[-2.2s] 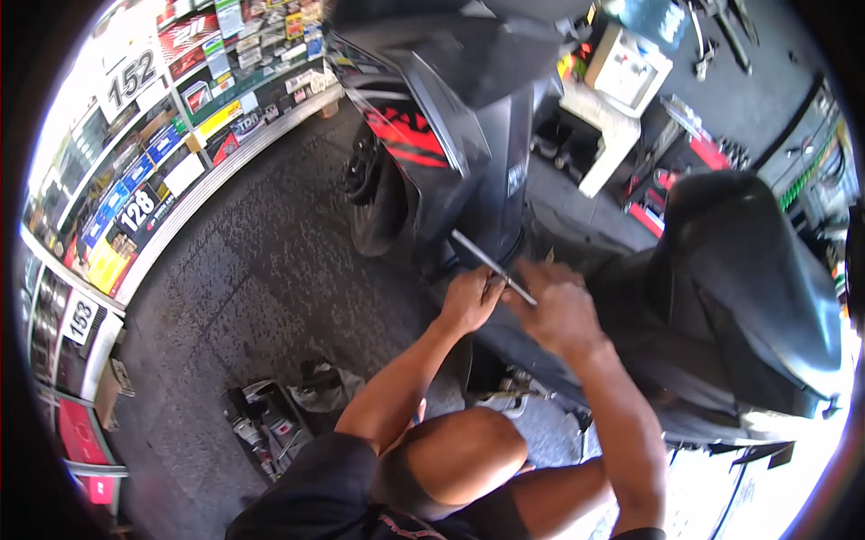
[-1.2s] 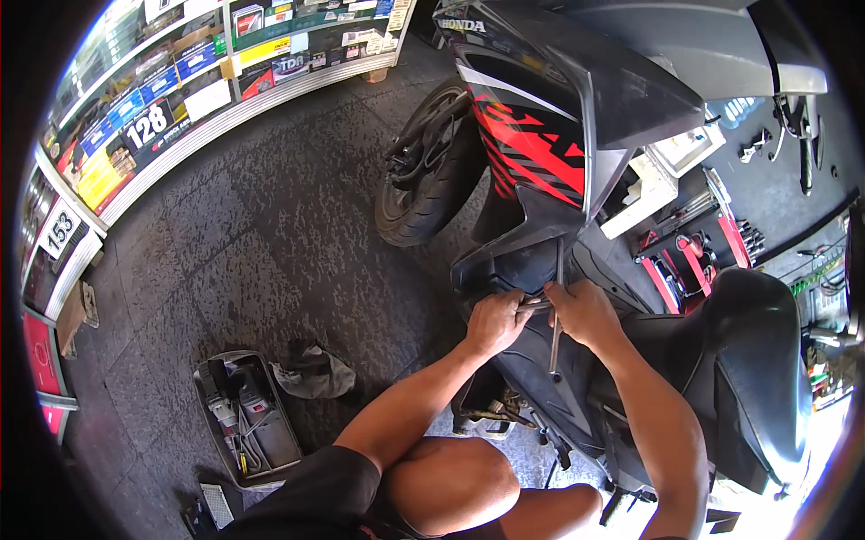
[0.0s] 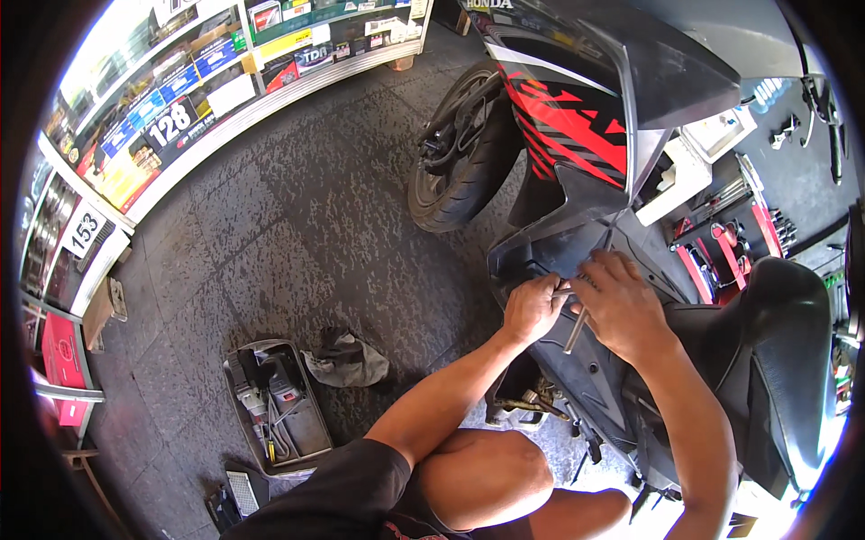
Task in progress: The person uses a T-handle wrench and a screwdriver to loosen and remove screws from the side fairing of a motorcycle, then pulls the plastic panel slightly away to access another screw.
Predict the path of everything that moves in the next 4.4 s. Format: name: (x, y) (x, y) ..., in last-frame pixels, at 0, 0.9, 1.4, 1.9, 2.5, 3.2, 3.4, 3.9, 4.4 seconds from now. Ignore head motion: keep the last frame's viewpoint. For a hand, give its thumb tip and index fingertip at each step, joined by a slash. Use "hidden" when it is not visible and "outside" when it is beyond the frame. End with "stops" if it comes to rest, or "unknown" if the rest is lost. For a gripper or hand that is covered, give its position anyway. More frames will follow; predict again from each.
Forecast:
metal T-handle wrench: (581, 290) (599, 294) (608, 283) (593, 297) (594, 292) (599, 286) stops
left hand: (562, 287)/(557, 288) (574, 297)/(563, 290) stops
right hand: (581, 300)/(580, 281) (583, 270)/(589, 297) (607, 256)/(573, 283) (591, 301)/(587, 289) (587, 297)/(585, 285) (596, 283)/(611, 282) (588, 276)/(609, 294) (604, 278)/(604, 259) (593, 291)/(617, 278)

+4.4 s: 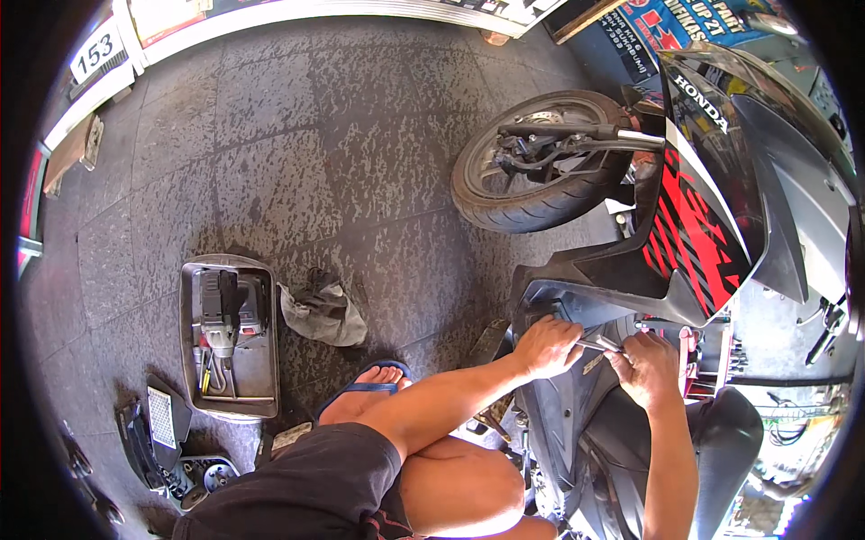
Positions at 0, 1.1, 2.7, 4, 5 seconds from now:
metal T-handle wrench: (611, 348) (608, 347) (590, 351) (591, 347) (588, 361)
right hand: (607, 353)/(629, 351) (609, 347)/(608, 348) (590, 357)/(590, 355) (605, 318)/(612, 302) (610, 339)/(616, 326)

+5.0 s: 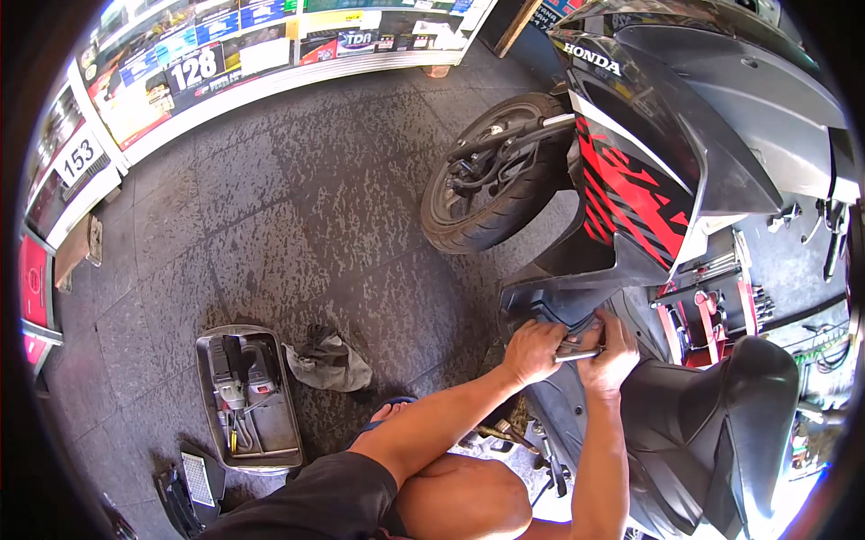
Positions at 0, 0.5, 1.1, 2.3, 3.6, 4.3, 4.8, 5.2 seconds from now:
metal T-handle wrench: (584, 354) (577, 343) (576, 343) (623, 395) (613, 377) (635, 408) (645, 405) (644, 409)
left hand: (566, 344)/(559, 336) (563, 333)/(554, 331) (563, 335)/(553, 333) (555, 343)/(553, 336) (618, 411)/(617, 398) (628, 407)/(622, 412) (638, 410)/(632, 411) (640, 420)/(637, 418)
right hand: (596, 326)/(599, 311) (581, 309)/(577, 291) (584, 302)/(593, 283) (631, 388)/(637, 396) (621, 377)/(636, 358) (731, 355)/(717, 294) (652, 408)/(656, 380) (641, 418)/(655, 407)

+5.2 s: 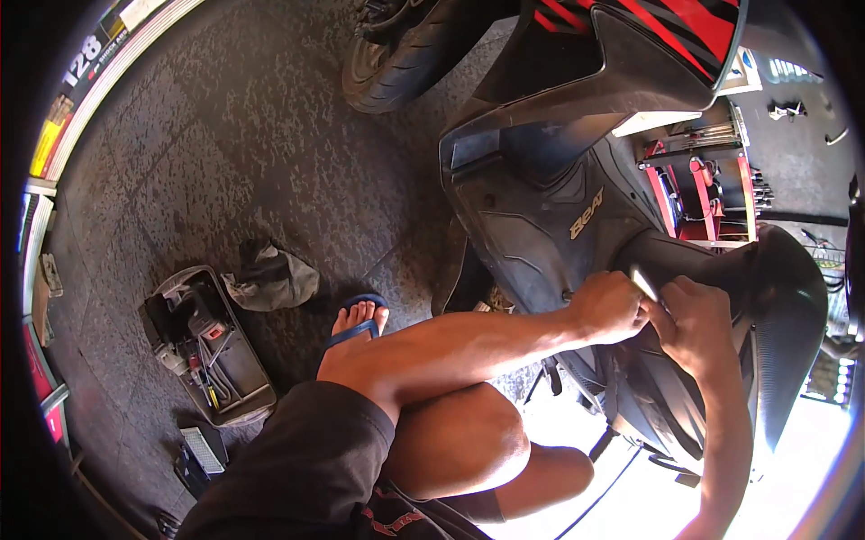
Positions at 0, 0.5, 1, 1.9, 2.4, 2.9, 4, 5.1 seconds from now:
metal T-handle wrench: (650, 297) (659, 305) (659, 304) (667, 311) (664, 323) (662, 320) (608, 269) (589, 273)
left hand: (644, 310)/(640, 307) (644, 314)/(633, 311) (641, 313)/(639, 318) (646, 315)/(633, 317) (643, 329)/(633, 328) (640, 324)/(631, 325) (625, 245)/(617, 269) (656, 314)/(623, 279)
right hand: (648, 313)/(665, 298) (668, 312)/(672, 281) (655, 282)/(653, 323) (672, 288)/(670, 321) (656, 317)/(676, 327) (656, 348)/(665, 303) (649, 267)/(652, 269) (555, 268)/(553, 265)

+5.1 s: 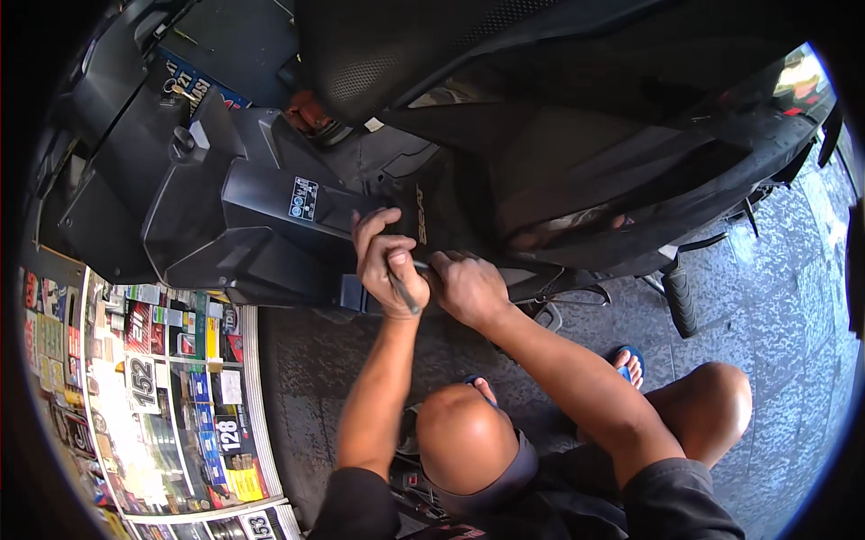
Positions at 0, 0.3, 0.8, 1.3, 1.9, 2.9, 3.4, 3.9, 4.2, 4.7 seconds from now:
metal T-handle wrench: (408, 270) (399, 255) (388, 254) (413, 262) (396, 259) (399, 254) (431, 236) (422, 240) (400, 269) (418, 239)
left hand: (402, 246)/(408, 247) (364, 242)/(387, 242) (401, 223)/(410, 214) (418, 225)/(394, 247) (381, 218)/(398, 216) (441, 247)/(409, 228) (434, 240)/(438, 234) (424, 215)/(439, 256) (429, 214)/(453, 230) (464, 221)/(476, 222)
right hand: (433, 274)/(442, 269) (436, 273)/(445, 266) (434, 271)/(446, 268) (427, 275)/(437, 268) (428, 272)/(437, 265) (442, 275)/(439, 262) (465, 271)/(458, 260) (466, 259)/(470, 249) (380, 277)/(383, 270) (380, 294)/(384, 278)

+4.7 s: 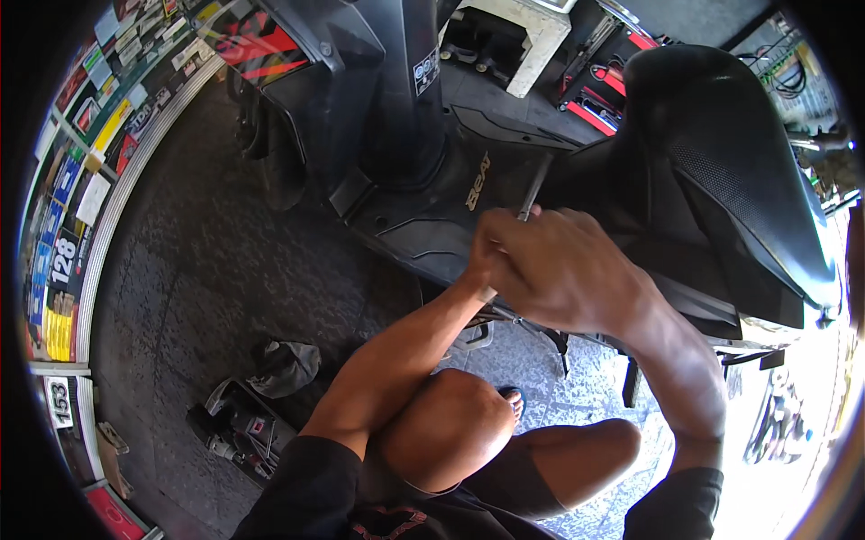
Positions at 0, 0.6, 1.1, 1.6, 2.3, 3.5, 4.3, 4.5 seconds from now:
metal T-handle wrench: (524, 216) (541, 237) (543, 236) (530, 213) (533, 243) (508, 240) (533, 218) (536, 221)
left hand: (542, 227)/(541, 233) (553, 225)/(542, 236) (552, 232)/(548, 245) (548, 221)/(536, 239) (544, 225)/(541, 199) (554, 241)/(555, 235) (555, 232)/(540, 240) (550, 233)/(535, 237)
right hand: (508, 250)/(514, 236) (514, 171)/(519, 150) (528, 273)/(532, 225) (556, 209)/(566, 182) (441, 193)/(465, 141) (525, 228)/(536, 209) (531, 226)/(542, 202) (539, 216)/(554, 202)

